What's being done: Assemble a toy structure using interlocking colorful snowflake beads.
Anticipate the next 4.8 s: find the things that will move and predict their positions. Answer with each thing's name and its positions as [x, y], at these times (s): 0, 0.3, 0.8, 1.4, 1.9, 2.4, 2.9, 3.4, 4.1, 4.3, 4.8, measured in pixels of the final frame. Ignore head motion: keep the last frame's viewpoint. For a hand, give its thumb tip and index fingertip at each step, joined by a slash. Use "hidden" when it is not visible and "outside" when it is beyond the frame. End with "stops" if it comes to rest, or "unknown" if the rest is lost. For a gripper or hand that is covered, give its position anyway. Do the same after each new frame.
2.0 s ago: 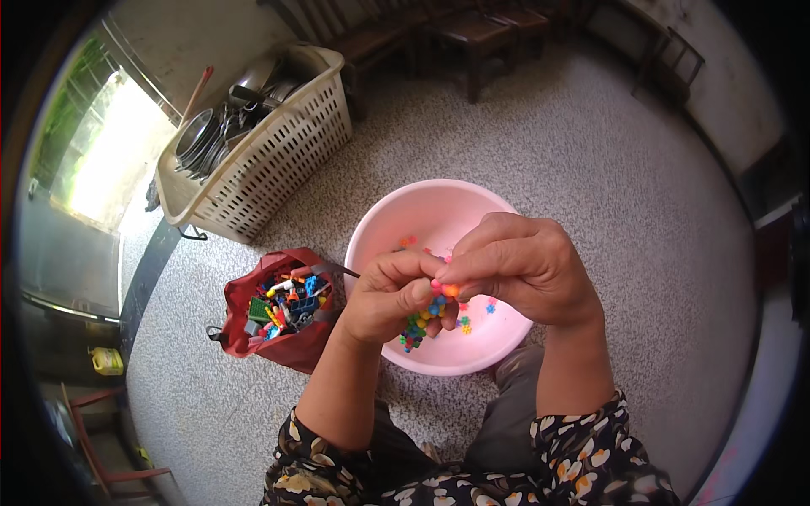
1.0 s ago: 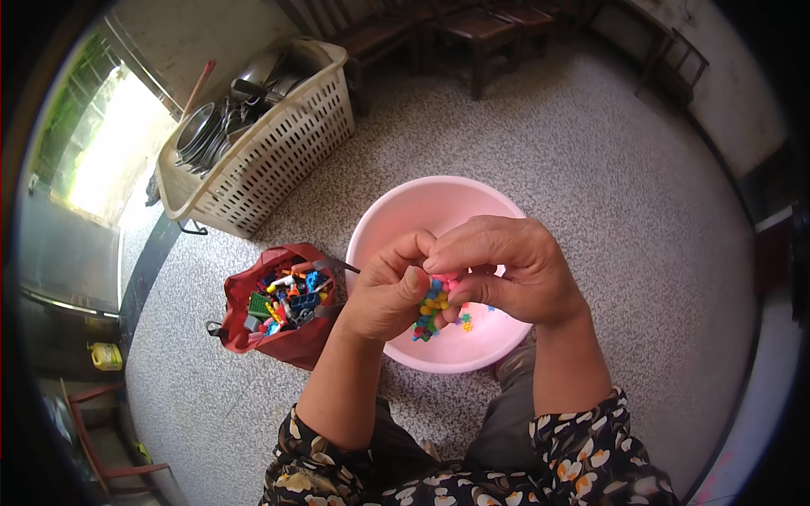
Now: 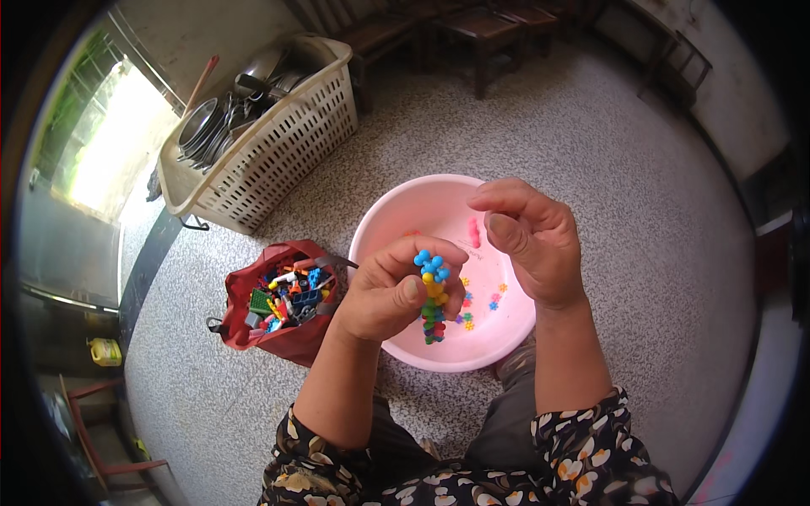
chain of colorful snowflake beads: [434, 304] [430, 311] [433, 313] [432, 297] [438, 310] [433, 300] [425, 312] [429, 307] [417, 305] [419, 316] [424, 311]
blue snowflake bead: [432, 264] [449, 280] [455, 287] hidden hidden hidden hidden hidden hidden hidden hidden
yellow snowflake bead: [432, 283] [437, 283] [442, 277] [441, 267] [460, 273] [471, 241] hidden hidden hidden hidden hidden
yellow snowflake bead: hidden hidden hidden [435, 284] [458, 290] [443, 271] [446, 275] [448, 280] hidden hidden hidden
light green snowflake bead: hidden hidden hidden hidden hidden [436, 283] [434, 282] [451, 291] [430, 271] [439, 287] [449, 280]
blue snowflake bead: hidden hidden hidden hidden hidden hidden [433, 300] [441, 293] [417, 287] [425, 292] [457, 292]
left hand: [415, 291]/[461, 256] [418, 278]/[451, 259] [440, 285]/[464, 285] [404, 265]/[449, 256] [440, 287]/[467, 272] [427, 280]/[455, 262] [412, 266]/[448, 262] [434, 272]/[453, 274] [402, 261]/[424, 261] [416, 267]/[438, 271] [433, 272]/[455, 285]
right hand: [495, 216]/[482, 200] [458, 303]/[448, 267] [467, 284]/[457, 273] [468, 253]/[458, 228] [471, 280]/[470, 262] [477, 249]/[463, 240] [455, 292]/[449, 258] [456, 282]/[449, 271] [468, 274]/[462, 240] [455, 308]/[446, 279] [458, 283]/[455, 267]

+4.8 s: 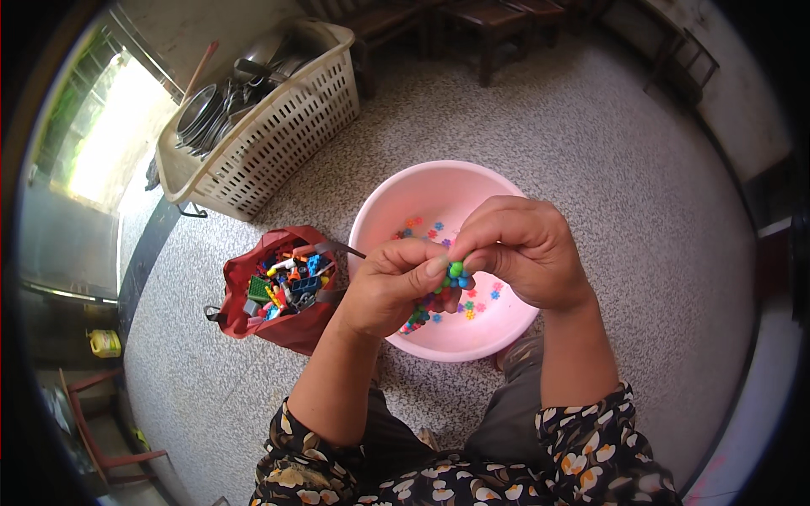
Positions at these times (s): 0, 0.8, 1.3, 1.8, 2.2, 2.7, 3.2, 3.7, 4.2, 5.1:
blue snowflake bead: [463, 281] [449, 274] [466, 264] [493, 215] hidden hidden hidden hidden hidden hidden
light green snowflake bead: [436, 292] [436, 285] [468, 276] [447, 255] [453, 275] [459, 273] [487, 214] hidden hidden hidden
red snowflake bead: hidden [441, 303] [451, 280] [435, 274] [437, 280] [437, 269] [436, 257] [442, 269] [456, 269] hidden
purple snowflake bead: hidden hidden hidden [444, 289] [440, 299] [443, 284] [424, 276] [433, 288] [458, 278] [452, 280]
left hand: [439, 260]/[461, 273] [432, 257]/[451, 262] [447, 257]/[466, 262] [425, 252]/[455, 252] [430, 260]/[453, 265] [440, 258]/[462, 272] [410, 252]/[451, 250] [432, 259]/[450, 269] [433, 257]/[455, 268] [427, 253]/[458, 242]
right hand: [466, 272]/[462, 255] [467, 286]/[454, 265] [478, 261]/[471, 247] [511, 215]/[500, 200] [465, 293]/[456, 258] [472, 276]/[467, 261] [501, 230]/[490, 205] [461, 307]/[459, 288] [469, 271]/[465, 258] [465, 296]/[462, 274]

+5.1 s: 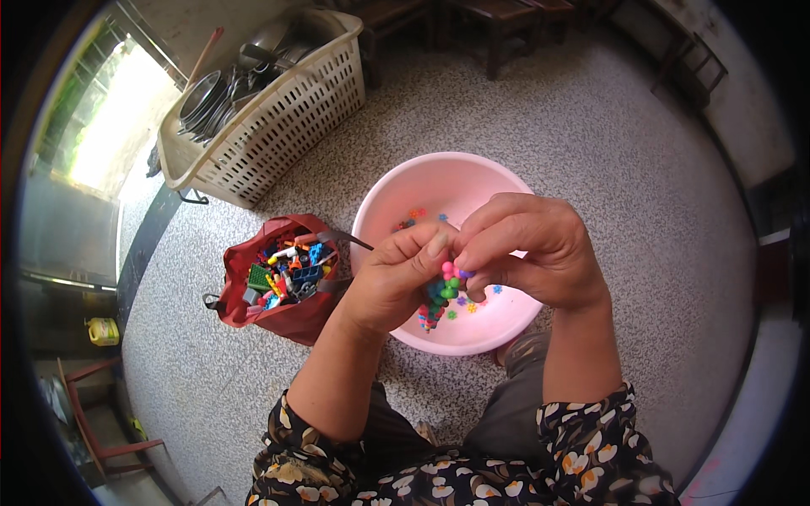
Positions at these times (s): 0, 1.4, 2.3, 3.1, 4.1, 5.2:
pink snowflake bead: [451, 271] [454, 265] [464, 230] hidden hidden hidden
light green snowflake bead: [449, 288] [435, 266] [441, 257] [460, 236] hidden hidden
blue snowflake bead: hidden [426, 289] [424, 277] [450, 260] [432, 224] [460, 221]
dark green snowflake bead: hidden [410, 302] [405, 294] [412, 292] [403, 276] [386, 263]
left hand: [438, 243]/[469, 233] [420, 231]/[447, 243] [416, 237]/[436, 240] [427, 225]/[446, 238] [406, 210]/[418, 216] [342, 181]/[407, 183]
right hand: [477, 289]/[476, 266] [467, 271]/[460, 251] [483, 231]/[475, 215] [470, 244]/[463, 224] [440, 234]/[434, 212] [474, 207]/[470, 193]

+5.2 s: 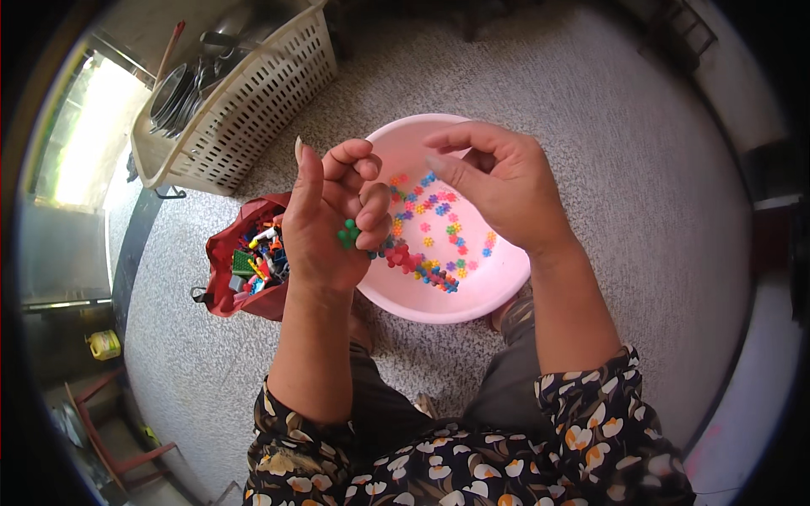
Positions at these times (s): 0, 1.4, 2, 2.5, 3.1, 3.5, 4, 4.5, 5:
chain of colorful snowflake beads: [415, 264] [412, 247] [400, 256] [390, 254] [390, 268] [389, 252] [388, 252] [390, 249] [388, 241]
dark green snowflake bead: [349, 233] [409, 170] [410, 194] [394, 159] hidden hidden hidden hidden hidden
blue snowflake bead: hidden [402, 209] [390, 206] [381, 204] [384, 214] [397, 200] [385, 185] [414, 183] [396, 183]
left hand: [295, 151]/[364, 143] [373, 175]/[401, 161] [387, 189]/[409, 187] [360, 173]/[384, 163] [355, 172]/[395, 165] [382, 188]/[395, 171] [360, 171]/[390, 162] [383, 189]/[402, 181] [370, 188]/[389, 180]
right hand: [441, 162]/[437, 149] [448, 177]/[421, 147] [433, 184]/[420, 187] [402, 154]/[397, 146] [395, 198]/[381, 182] [405, 189]/[396, 172] [412, 162]/[410, 144] [416, 195]/[408, 177] [401, 178]/[398, 173]

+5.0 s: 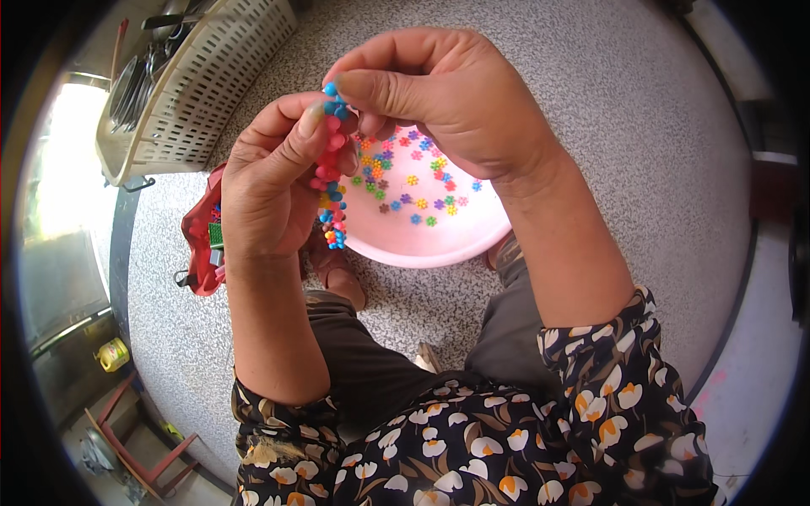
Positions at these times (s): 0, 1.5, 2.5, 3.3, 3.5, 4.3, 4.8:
chain of colorful snowflake beads: [330, 175] [328, 186] [328, 179] [330, 188] [336, 191] [334, 189] [337, 196]
pink snowflake bead: [334, 129] [352, 82] hidden hidden hidden hidden hidden
red snowflake bead: hidden hidden [349, 142] [338, 105] [351, 116] [371, 93] hidden
pink snowflake bead: hidden hidden hidden [338, 131] [352, 130] [347, 111] [359, 118]
blue snowflake bead: hidden [321, 180] [340, 170] [339, 160] [348, 152] [336, 140] [377, 133]
yellow snowflake bead: hidden [332, 196] [325, 181] [324, 178] [348, 171] [345, 160] [355, 158]
left hand: [306, 115]/[333, 103] [308, 119]/[333, 99] [328, 127]/[342, 110] [298, 111]/[336, 114] [314, 116]/[350, 109] [311, 111]/[342, 99] [343, 124]/[362, 115]
right hand: [339, 93]/[338, 90] [361, 50]/[346, 66] [351, 87]/[345, 94] [350, 86]/[334, 78] [356, 103]/[346, 98] [375, 51]/[366, 40] [369, 98]/[359, 87]

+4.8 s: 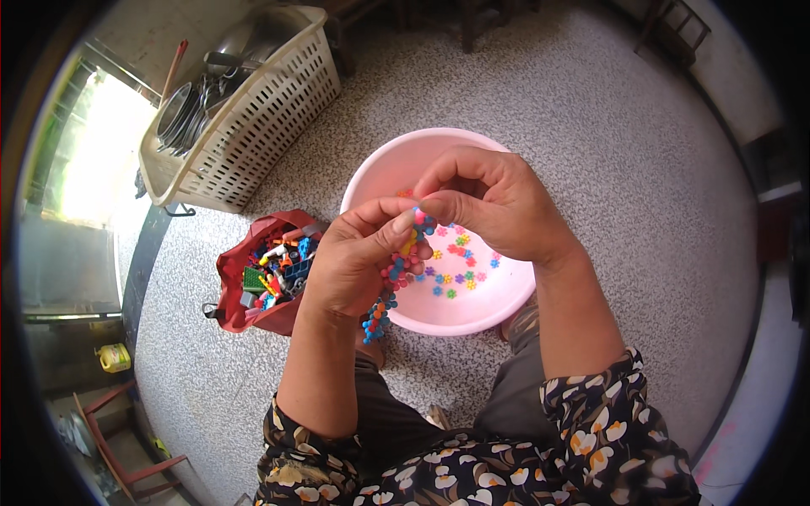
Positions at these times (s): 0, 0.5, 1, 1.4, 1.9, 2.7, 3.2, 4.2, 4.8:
pink snowflake bead: [419, 216] [418, 194] hidden hidden hidden hidden hidden hidden hidden
blue snowflake bead: [427, 225] [411, 216] [412, 220] [426, 220] [425, 172] hidden hidden hidden hidden
yellow snowflake bead: [409, 243] [399, 237] [402, 236] [431, 234] [406, 211] [422, 219] [424, 169] hidden hidden
pink snowflake bead: hidden hidden [407, 253] [402, 245] [396, 234] [428, 231] [411, 206] [421, 196] hidden
blue snowflake bead: hidden hidden hidden hidden [401, 252] [411, 245] [399, 228] [413, 220] [420, 224]
left hand: [403, 216]/[415, 208] [390, 207]/[403, 200] [390, 209]/[412, 202] [404, 222]/[418, 216] [383, 208]/[402, 195] [403, 219]/[416, 213] [382, 201]/[404, 193] [389, 207]/[407, 207] [400, 204]/[420, 208]
right hand: [428, 203]/[420, 191] [425, 181]/[415, 185] [426, 216]/[410, 196] [434, 217]/[427, 204] [439, 169]/[427, 162] [430, 218]/[424, 207] [440, 166]/[431, 156] [429, 193]/[419, 186] [428, 232]/[417, 213]

